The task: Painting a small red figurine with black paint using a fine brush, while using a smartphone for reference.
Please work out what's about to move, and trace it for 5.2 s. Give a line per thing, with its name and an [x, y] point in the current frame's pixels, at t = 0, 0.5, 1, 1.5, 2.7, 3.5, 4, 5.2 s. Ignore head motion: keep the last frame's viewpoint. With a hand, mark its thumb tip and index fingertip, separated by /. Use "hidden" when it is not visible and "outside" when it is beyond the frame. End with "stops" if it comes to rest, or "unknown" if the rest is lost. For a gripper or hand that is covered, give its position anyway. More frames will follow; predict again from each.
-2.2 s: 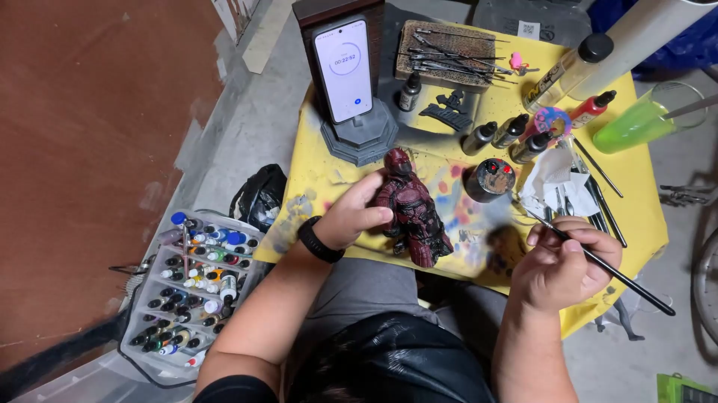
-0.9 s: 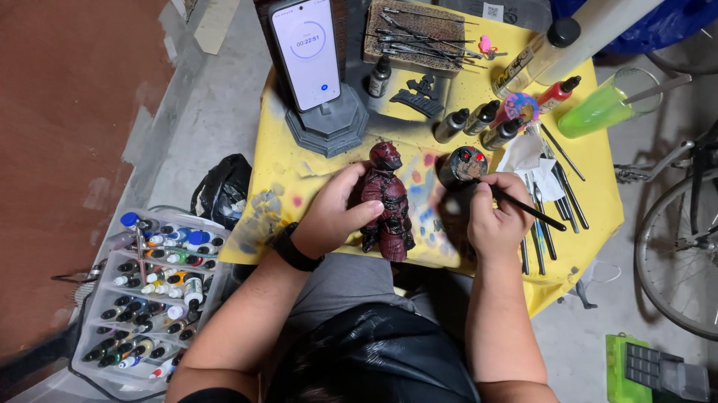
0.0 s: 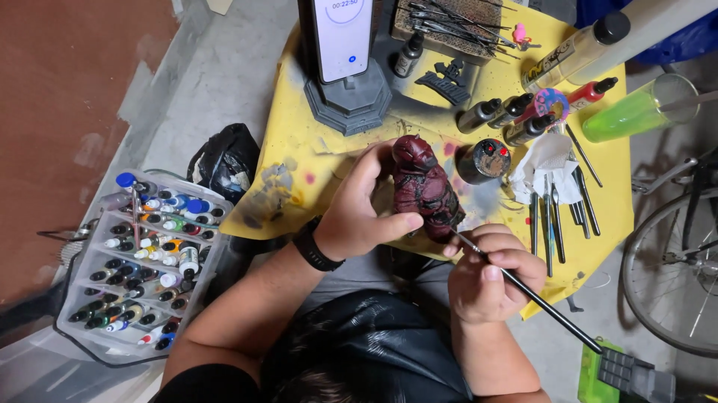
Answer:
fine black paintbrush: [525, 291] [520, 274] [516, 270] [514, 267] [512, 268] [517, 276] stops
right hand: [489, 264]/[491, 260] [487, 243]/[491, 241] [480, 235]/[483, 234] [478, 233]/[481, 232] [476, 233]/[480, 232] [480, 242]/[484, 240] stops

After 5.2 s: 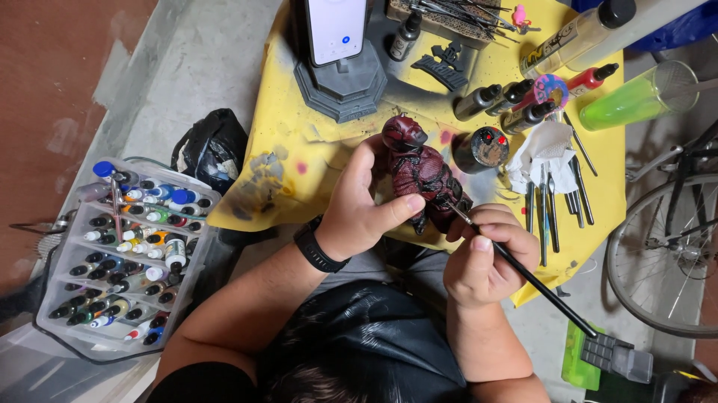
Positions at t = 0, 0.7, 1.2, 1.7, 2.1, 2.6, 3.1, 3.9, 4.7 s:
red and black figurine: [421, 175] [414, 165] stops
fine black paintbrush: [522, 270] [521, 252] [471, 259] [465, 256] stops
left hand: [420, 200]/[403, 141] [417, 162]/[397, 147] stops
right hand: [482, 234]/[486, 232] [477, 219]/[479, 220] [430, 217]/[432, 214] stops

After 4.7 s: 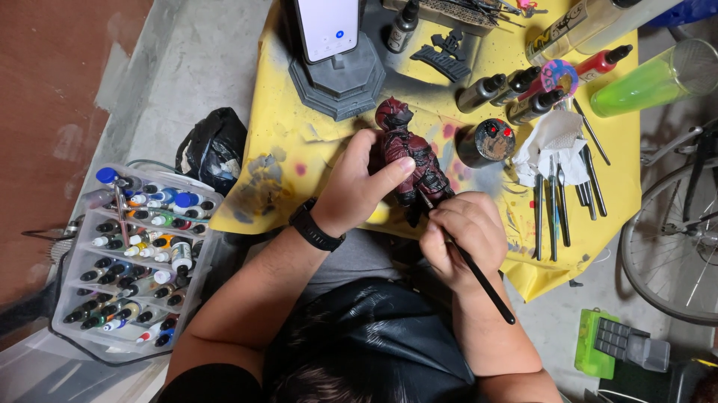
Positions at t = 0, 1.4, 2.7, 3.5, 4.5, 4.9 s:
red and black figurine: [411, 161] [411, 163] [411, 175] [411, 177] [405, 159] [405, 160]
fine black paintbrush: [467, 259] [518, 263] [581, 183] [586, 197] [590, 197] [591, 194]
left hand: [414, 159]/[396, 146] [407, 158]/[399, 144] [396, 176]/[404, 121] [396, 174]/[404, 127] [378, 151]/[388, 118] [378, 150]/[393, 122]
right hand: [429, 219]/[428, 215] [471, 229]/[470, 222] [544, 156]/[539, 163] [561, 176]/[551, 170] stops

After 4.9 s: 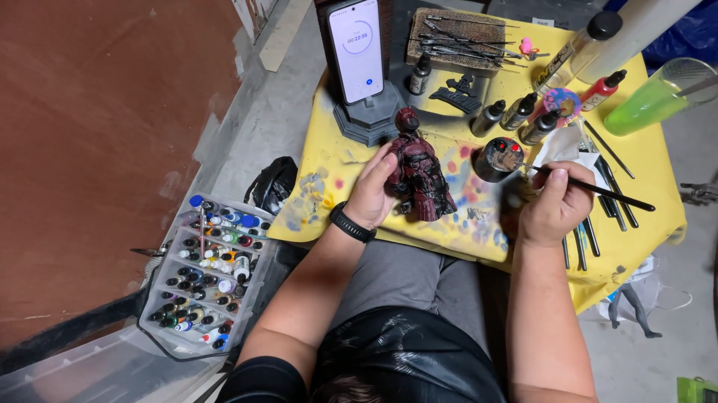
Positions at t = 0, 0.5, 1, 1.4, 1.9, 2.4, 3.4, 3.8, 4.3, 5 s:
red and black figurine: [418, 166] [419, 168] [411, 168] [410, 171] [408, 171] [408, 176] [402, 175] [410, 174] [409, 177] [406, 178]
fine black paintbrush: [589, 187] [586, 186] [587, 187] [589, 187] [589, 188] [580, 200] [463, 238] [474, 242] [470, 247] [467, 249]
left hand: [394, 155]/[408, 138] [396, 159]/[407, 136] [382, 154]/[403, 140] [380, 154]/[403, 143] [379, 153]/[404, 143] [379, 157]/[403, 143] [376, 157]/[388, 130] [377, 159]/[392, 139] [377, 155]/[395, 134] [376, 166]/[408, 136]
right hand: [562, 171]/[550, 170] [561, 170]/[550, 170] [559, 171]/[549, 171] [559, 171]/[548, 170] [559, 170]/[548, 168] [556, 176]/[550, 165] [429, 226]/[452, 216] [437, 224]/[465, 218] [431, 234]/[465, 226] [427, 235]/[460, 229]

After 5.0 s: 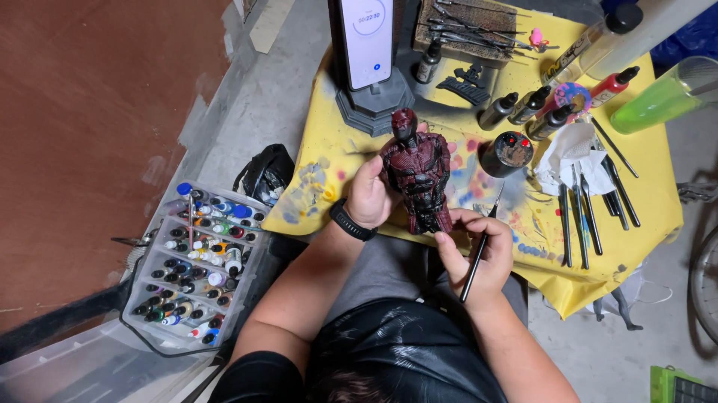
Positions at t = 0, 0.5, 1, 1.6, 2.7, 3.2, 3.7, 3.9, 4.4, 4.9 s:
red and black figurine: [418, 174] [473, 108] [469, 95] [470, 101] [462, 96] stops
fine black paintbrush: [480, 249] [580, 202] [592, 167] [570, 160] [520, 206] stops
left hand: [387, 159]/[423, 128] [443, 80]/[492, 66] [444, 75]/[485, 59] [442, 79]/[464, 65] [433, 84]/[475, 58] [436, 82]/[473, 54] stops
right hand: [438, 233]/[472, 228] [566, 169]/[573, 164] [551, 151]/[545, 153] [534, 144]/[533, 147] [487, 172]/[495, 173] stops

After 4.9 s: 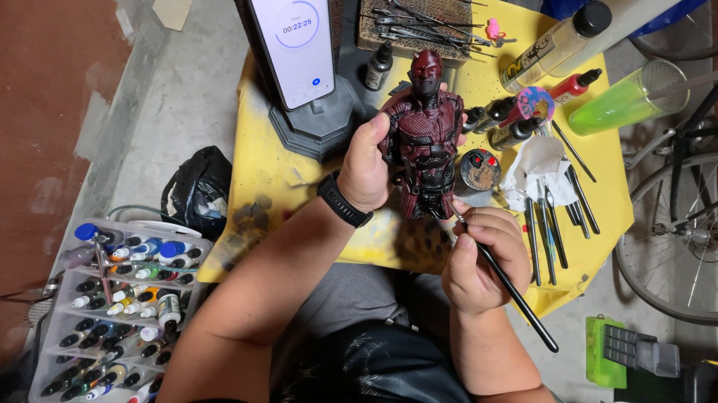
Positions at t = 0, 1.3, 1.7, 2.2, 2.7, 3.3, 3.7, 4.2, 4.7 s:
fine black paintbrush: [504, 278] [509, 277] [499, 270] [492, 266] [491, 265] [492, 265] [493, 265] [493, 265] [512, 257]
left hand: [395, 120]/[436, 82] [398, 120]/[429, 85] [396, 118]/[413, 84] stops
right hand: [464, 232]/[472, 231] [470, 236]/[478, 231] [459, 230]/[469, 228] [453, 222]/[462, 221] [452, 221]/[460, 220] [454, 221]/[462, 220] [456, 221]/[463, 221] [454, 223]/[462, 222] [476, 221]/[482, 216]

